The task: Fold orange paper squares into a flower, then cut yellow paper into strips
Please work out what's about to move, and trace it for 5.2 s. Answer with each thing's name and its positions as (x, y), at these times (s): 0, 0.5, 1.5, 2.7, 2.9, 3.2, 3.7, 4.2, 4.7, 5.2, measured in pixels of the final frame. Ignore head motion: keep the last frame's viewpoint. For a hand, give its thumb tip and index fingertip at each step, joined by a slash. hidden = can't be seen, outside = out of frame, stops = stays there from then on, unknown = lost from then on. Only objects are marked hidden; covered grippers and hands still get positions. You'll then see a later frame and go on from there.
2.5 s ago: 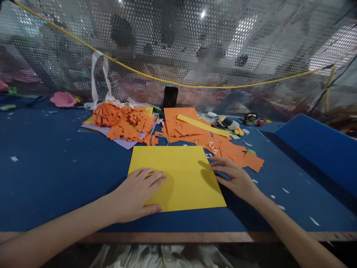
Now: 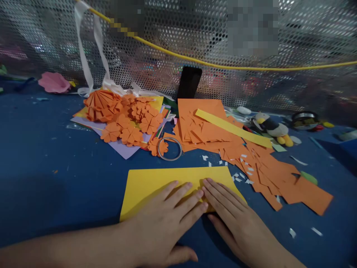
yellow paper sheet: (180, 190) (180, 188) (180, 189) (181, 188) (180, 190) (181, 194) (182, 202) (180, 207) (181, 204) (184, 200)
left hand: (202, 259)/(207, 205) (199, 252)/(204, 200) (199, 249)/(204, 200) (195, 257)/(207, 212) (195, 260)/(209, 216) outside/(206, 221) (166, 264)/(183, 230) (113, 261)/(132, 236) (136, 231)/(140, 230) (147, 217)/(152, 217)
right hand: (212, 213)/(200, 190) (212, 211)/(200, 187) (211, 212)/(200, 187) (218, 214)/(201, 190) (225, 226)/(205, 204) (230, 254)/(206, 227) (235, 255)/(212, 238) (261, 238)/(244, 231) (185, 227)/(187, 223) (175, 225)/(176, 220)

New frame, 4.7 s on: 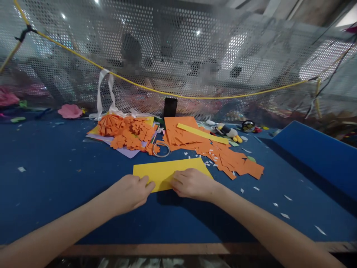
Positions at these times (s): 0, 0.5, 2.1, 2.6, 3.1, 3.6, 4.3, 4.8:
yellow paper sheet: (170, 173) (172, 170) (170, 168) (172, 171) (170, 172) (178, 186) (181, 186) (182, 185)
left hand: (145, 191)/(147, 191) (151, 183)/(154, 184) (159, 172)/(158, 175) (155, 174)/(149, 181) (132, 179)/(127, 184) (138, 189)/(138, 188) (161, 196)/(167, 167) (169, 188)/(165, 165)
right hand: (174, 186)/(175, 186) (167, 183)/(168, 182) (179, 172)/(177, 174) (190, 179)/(189, 183) (209, 179)/(206, 183) (225, 170)/(221, 169) (206, 161)/(199, 163) (197, 185)/(198, 169)

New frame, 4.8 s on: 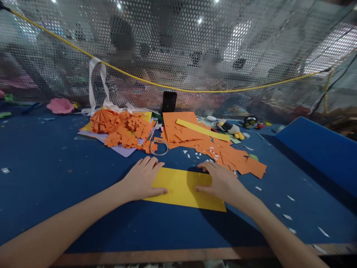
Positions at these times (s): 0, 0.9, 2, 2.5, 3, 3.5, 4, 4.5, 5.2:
yellow paper sheet: (181, 187) (189, 160) (188, 209) (186, 209) (186, 210) (189, 198) (189, 192) (186, 189) (182, 184)
left hand: (168, 190)/(163, 165) (159, 159)/(156, 160) (176, 163)/(178, 154) (177, 163)/(179, 155) (177, 163)/(181, 156) (174, 146)/(169, 140) (168, 141)/(168, 145) (163, 141)/(162, 147) (154, 138)/(149, 150)
right hand: (197, 187)/(199, 169) (234, 154)/(227, 153) (195, 154)/(202, 161) (195, 156)/(202, 162) (197, 157)/(203, 163) (208, 143)/(207, 146) (210, 140)/(209, 145) (207, 144)/(205, 150) (197, 152)/(197, 155)

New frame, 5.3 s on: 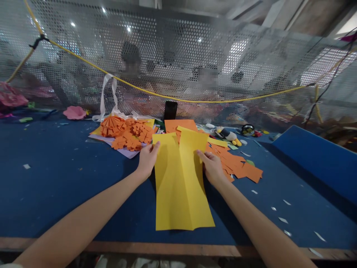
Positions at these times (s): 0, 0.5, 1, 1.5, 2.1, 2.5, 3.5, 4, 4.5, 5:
yellow paper sheet: (182, 179) (180, 175) (178, 168) (179, 166) (182, 162) (193, 161) (202, 168) (174, 195) (171, 190) (173, 190)
yellow paper half sheet: hidden hidden hidden hidden hidden (162, 151) (143, 138) (143, 143) stops
left hand: (158, 143)/(152, 154) (155, 142)/(151, 152) (152, 138)/(153, 146) (153, 145)/(154, 148) (157, 146)/(157, 151) (154, 143)/(152, 146) (137, 135)/(131, 125) (174, 183)/(174, 177) (158, 179)/(165, 172) (164, 204)/(166, 172)
right hand: (196, 151)/(195, 155) (197, 150)/(195, 154) (196, 151)/(194, 155) (193, 153)/(203, 165) (199, 149)/(200, 160) (202, 151)/(207, 162) (204, 149)/(204, 157) (179, 183)/(186, 183) (189, 180)/(184, 172) (192, 198)/(191, 172)

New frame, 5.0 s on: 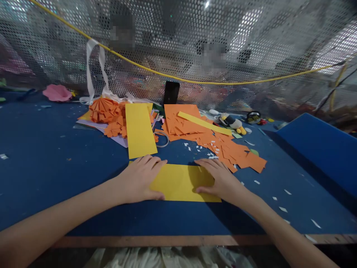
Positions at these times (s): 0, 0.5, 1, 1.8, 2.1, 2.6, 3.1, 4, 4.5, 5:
yellow paper sheet: (174, 182) (174, 182) (174, 184) (169, 178) (166, 174) stops
left hand: (164, 198)/(166, 163) (166, 197)/(170, 161) (165, 174)/(171, 159) (162, 187)/(167, 184) (187, 212)/(192, 186) (186, 207)/(186, 177) (186, 203)/(188, 176) stops
right hand: (195, 190)/(194, 163) (194, 192)/(191, 158) (195, 172)/(198, 170) (197, 186)/(194, 190) (191, 172)/(198, 181) (201, 169)/(202, 171) (203, 165)/(203, 162) (205, 166)/(206, 168) (206, 167)/(207, 168) (205, 167)/(212, 170)

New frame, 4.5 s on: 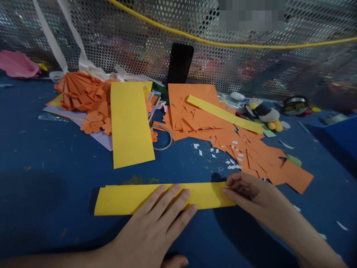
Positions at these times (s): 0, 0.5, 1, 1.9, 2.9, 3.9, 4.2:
left hand: (192, 258)/(197, 207) (190, 258)/(198, 208) (191, 257)/(197, 207) (190, 261)/(196, 209) outside/(194, 218) outside/(166, 221) outside/(167, 223)
right hand: (224, 188)/(225, 187) (224, 189)/(234, 194) (224, 190)/(233, 195) (224, 191)/(234, 194) (213, 236)/(193, 219) (189, 235)/(167, 211) (189, 236)/(168, 212)

